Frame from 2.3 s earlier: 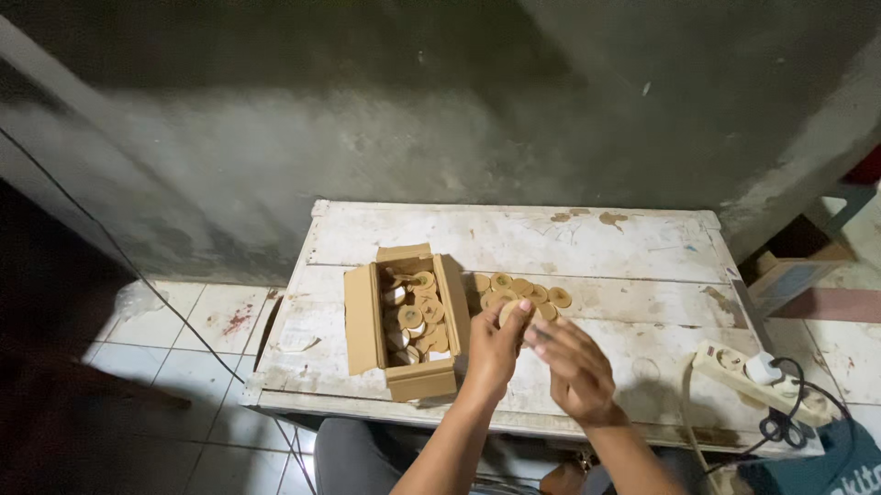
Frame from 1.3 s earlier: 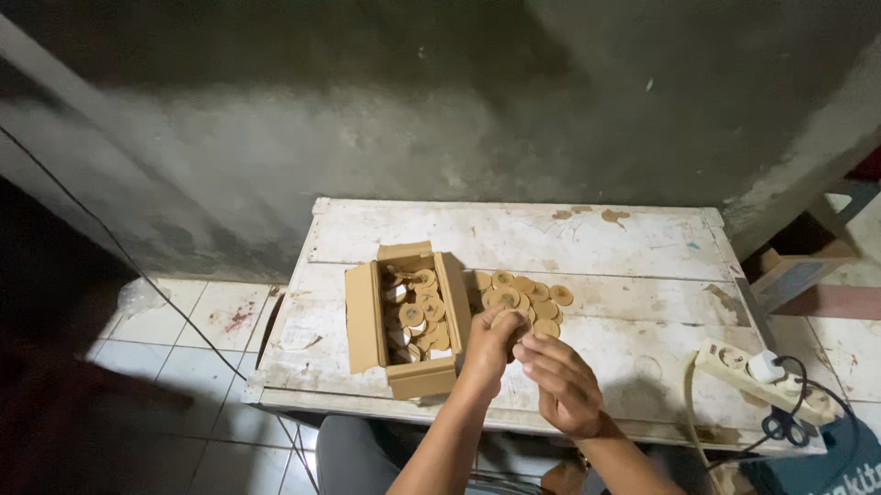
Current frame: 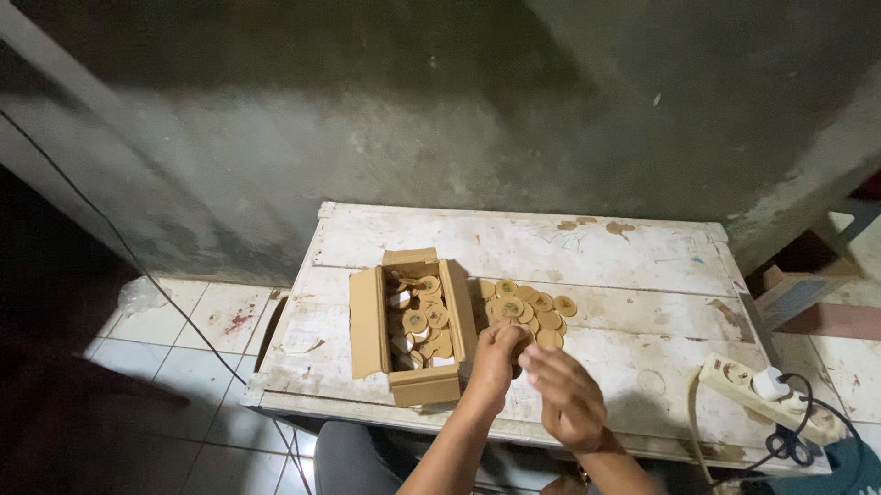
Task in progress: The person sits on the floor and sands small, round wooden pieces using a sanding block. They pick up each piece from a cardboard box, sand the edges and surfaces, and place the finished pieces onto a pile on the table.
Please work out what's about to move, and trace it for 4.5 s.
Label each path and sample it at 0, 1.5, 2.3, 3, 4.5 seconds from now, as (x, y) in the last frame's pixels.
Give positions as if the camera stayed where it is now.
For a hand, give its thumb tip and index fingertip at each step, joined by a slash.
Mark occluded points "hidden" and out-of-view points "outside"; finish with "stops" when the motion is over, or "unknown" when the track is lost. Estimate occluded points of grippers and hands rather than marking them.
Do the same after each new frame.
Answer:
round wooden disc: (512, 334) (518, 338) (511, 337) (517, 344) (515, 355)
left hand: (523, 333)/(514, 348) (520, 335)/(518, 342) (517, 338)/(508, 348) (514, 335)/(514, 368) (510, 340)/(502, 361)
right hand: (545, 379)/(529, 374) (549, 376)/(540, 380) (547, 363)/(540, 364) (539, 391)/(525, 392) (549, 365)/(540, 366)

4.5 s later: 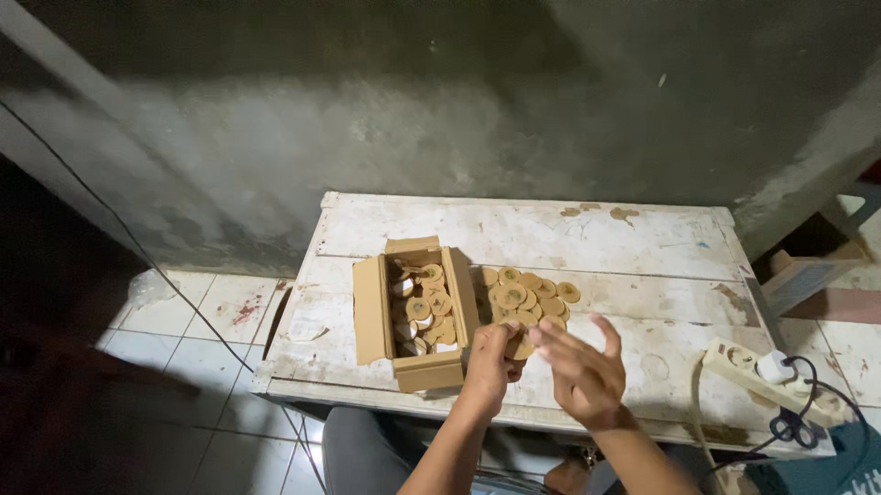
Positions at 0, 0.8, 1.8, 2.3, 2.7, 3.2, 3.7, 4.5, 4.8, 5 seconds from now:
round wooden disc: (518, 341) (522, 341) (519, 335) (526, 337) (525, 332) (531, 342) (529, 343) (525, 340) (532, 342) (537, 341)
small gray sanding block: hidden hidden hidden hidden hidden (587, 376) (587, 377) (571, 387) (576, 364) (593, 347)
left hand: (512, 326)/(505, 347) (515, 329)/(507, 348) (514, 333)/(518, 342) (522, 333)/(517, 345) (519, 331)/(520, 344) (528, 336)/(534, 353) (535, 324)/(532, 349) (524, 313)/(534, 349) (532, 317)/(557, 337) (550, 329)/(531, 344)
right hand: (551, 349)/(542, 350) (552, 366)/(541, 369) (561, 368)/(541, 368) (571, 361)/(551, 366) (561, 372)/(540, 374) (564, 352)/(555, 356) (566, 347)/(554, 354) (551, 360)/(547, 359) (568, 348)/(560, 338) (589, 339)/(582, 330)

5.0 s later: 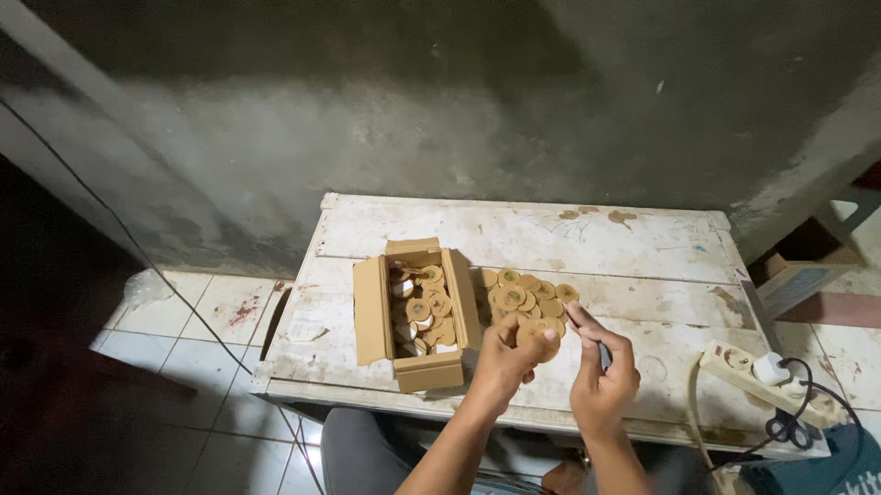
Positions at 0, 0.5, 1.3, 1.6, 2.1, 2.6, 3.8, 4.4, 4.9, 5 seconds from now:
round wooden disc: (538, 340) (532, 334) (518, 332) (520, 331) (521, 336) (521, 338) (526, 328) stops
small gray sanding block: (595, 345) (573, 344) (541, 351) (546, 352) (544, 347) (538, 337) hidden (543, 341) (546, 337) (539, 346)
left hand: (551, 328)/(532, 342) (540, 329)/(541, 334) (517, 321)/(514, 343) (521, 318)/(514, 343) (520, 323)/(518, 342) (522, 321)/(515, 342) (522, 320)/(519, 338) (522, 314)/(522, 335) (522, 315)/(520, 335) (520, 316)/(512, 333)
right hand: (590, 338)/(583, 329) (562, 331)/(547, 322) (547, 374)/(523, 365) (553, 372)/(530, 369) (547, 361)/(538, 362) (552, 348)/(539, 346) (560, 346)/(549, 343) (542, 358)/(536, 353) (549, 350)/(535, 351) (542, 367)/(528, 368)

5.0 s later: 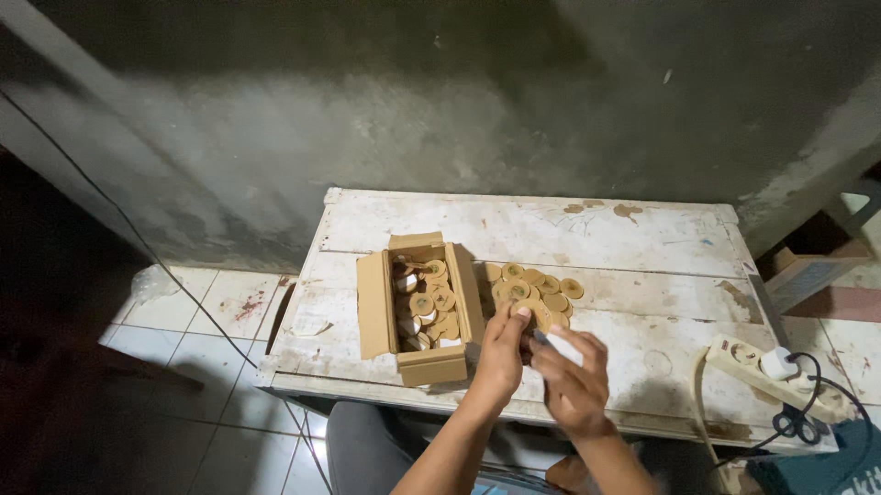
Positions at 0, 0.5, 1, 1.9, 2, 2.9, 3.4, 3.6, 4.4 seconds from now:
round wooden disc: (530, 316) (523, 324) (521, 334) (518, 339) (526, 348) (535, 364) (519, 345) (512, 357) (510, 317)
small gray sanding block: (542, 341) (542, 337) (534, 351) (528, 350) (543, 337) (548, 337) (571, 367) (543, 380) (511, 312)
left hand: (524, 311)/(516, 328) (518, 306)/(521, 337) (519, 313)/(505, 345) (518, 314)/(503, 342) (525, 320)/(510, 354) (530, 326)/(512, 362) (512, 318)/(524, 350) (510, 344)/(517, 366) (504, 372)/(504, 380)
right hand: (546, 363)/(532, 363) (543, 357)/(537, 353) (551, 375)/(526, 368) (544, 369)/(521, 367) (557, 349)/(543, 346) (556, 350)/(538, 347) (562, 359)/(553, 352) (551, 364)/(536, 363) (515, 297)/(509, 296)

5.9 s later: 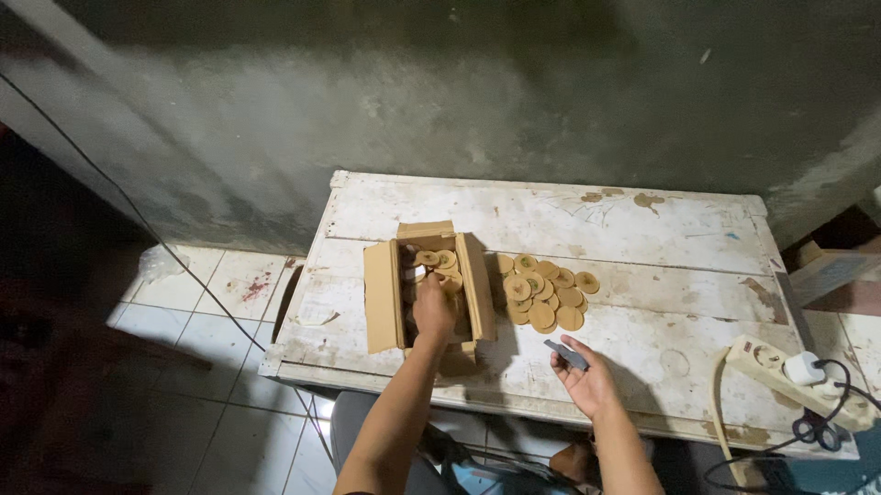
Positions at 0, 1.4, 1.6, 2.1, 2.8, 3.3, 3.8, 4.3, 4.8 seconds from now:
round wooden disc: (446, 282) (537, 328) (540, 327) (550, 333) (558, 333) (551, 331) (553, 329) (553, 322) (554, 321)
small gray sanding block: (567, 355) (577, 325) (579, 331) (560, 377) (567, 386) (577, 369) (582, 365) (557, 383) (556, 383)
left hand: (446, 296)/(439, 284) (535, 329)/(533, 327) (538, 327)/(529, 325) (538, 324)/(551, 320) (549, 324)/(566, 319) (538, 319)/(556, 314) (541, 316)/(560, 312) (542, 307)/(566, 311) (535, 305)/(559, 304)
right hand: (571, 343)/(563, 339) (575, 325)/(571, 313) (590, 332)/(572, 324) (582, 375)/(552, 357) (581, 392)/(561, 368) (584, 363)/(577, 349) (597, 363)/(574, 339) (572, 387)/(550, 358) (568, 394)/(549, 358)

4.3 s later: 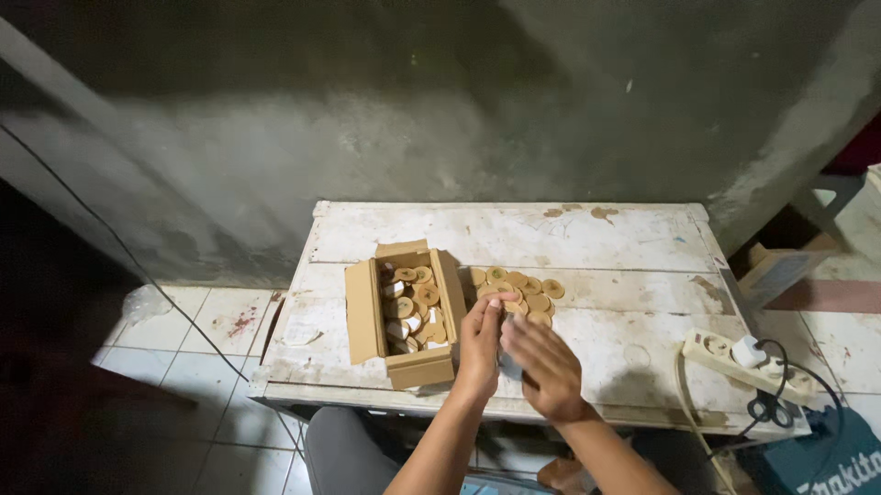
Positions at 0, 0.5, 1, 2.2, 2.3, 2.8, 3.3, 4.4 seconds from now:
small gray sanding block: (511, 360) (508, 358) (509, 359) (511, 349) (518, 348) (519, 335) (547, 307) (538, 306)
right hand: (524, 363)/(503, 339) (519, 367)/(501, 337) (527, 354)/(500, 339) (523, 351)/(504, 332) (529, 351)/(511, 333) (523, 356)/(509, 334) (557, 309)/(550, 294) (544, 307)/(524, 293)

